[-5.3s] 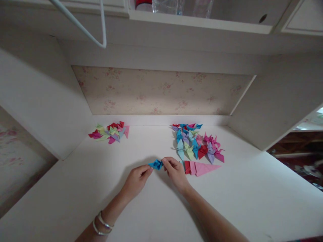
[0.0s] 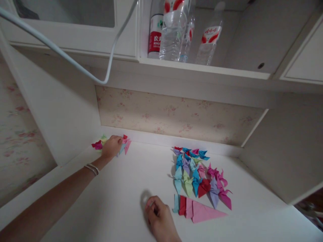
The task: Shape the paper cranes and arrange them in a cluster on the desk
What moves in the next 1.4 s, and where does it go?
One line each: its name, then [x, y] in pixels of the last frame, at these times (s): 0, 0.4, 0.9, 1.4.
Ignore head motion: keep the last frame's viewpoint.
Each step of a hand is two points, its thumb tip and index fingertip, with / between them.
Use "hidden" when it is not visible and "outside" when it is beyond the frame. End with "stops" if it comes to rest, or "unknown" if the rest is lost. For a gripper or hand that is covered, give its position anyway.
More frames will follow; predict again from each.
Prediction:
pink paper crane: hidden [137, 174] [151, 197] [152, 193]
left hand: [122, 139]/[123, 140] [131, 171]/[134, 169] [145, 193]/[147, 188] [146, 192]/[148, 190]
right hand: [147, 206]/[147, 210] [154, 198]/[153, 198] [156, 197]/[153, 198] [158, 195]/[155, 197]

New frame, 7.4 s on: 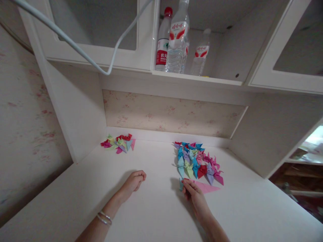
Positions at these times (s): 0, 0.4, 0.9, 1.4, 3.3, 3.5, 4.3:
light green paper crane: [121, 142] [121, 142] [121, 142] [121, 142] [124, 138] [135, 146] [165, 192]
left hand: [143, 180]/[144, 180] [145, 178]/[147, 178] [146, 179]/[149, 180] [145, 179]/[149, 180] [122, 137]/[123, 139] [131, 145]/[132, 146] [159, 185]/[161, 185]
right hand: [183, 182]/[182, 184] [177, 184]/[175, 190] [174, 190]/[172, 196] [174, 191]/[172, 197] unknown

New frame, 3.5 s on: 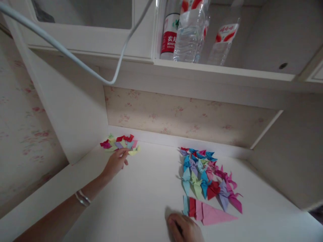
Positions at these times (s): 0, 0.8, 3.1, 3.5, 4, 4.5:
light green paper crane: [133, 152] [164, 220] [234, 160] [217, 149] [221, 156] [217, 156]
left hand: [129, 151]/[130, 151] [156, 210]/[159, 208] [228, 156]/[229, 156] [212, 147]/[214, 147] [219, 153]/[220, 155] [216, 152]/[216, 154]
right hand: [171, 219]/[169, 225] [177, 217]/[172, 216] [170, 221]/[168, 226] [170, 219]/[168, 225] unknown

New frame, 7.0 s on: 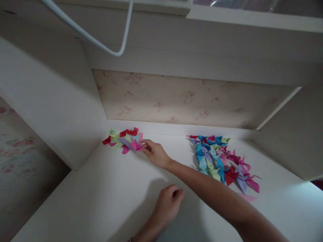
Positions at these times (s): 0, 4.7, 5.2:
dark red paper crane: [107, 141] [233, 146] [229, 147]
left hand: [182, 190]/[180, 200] [233, 144]/[235, 144] [233, 143]/[232, 145]

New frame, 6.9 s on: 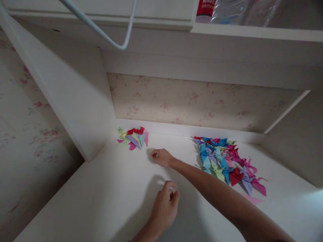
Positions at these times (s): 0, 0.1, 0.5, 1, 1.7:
bright red paper crane: [141, 130] [141, 130] [141, 130] [143, 130] [173, 175]
right hand: [154, 157]/[151, 157] [149, 149]/[146, 149] [138, 141]/[136, 135] [141, 136]/[141, 132] [179, 180]/[177, 178]

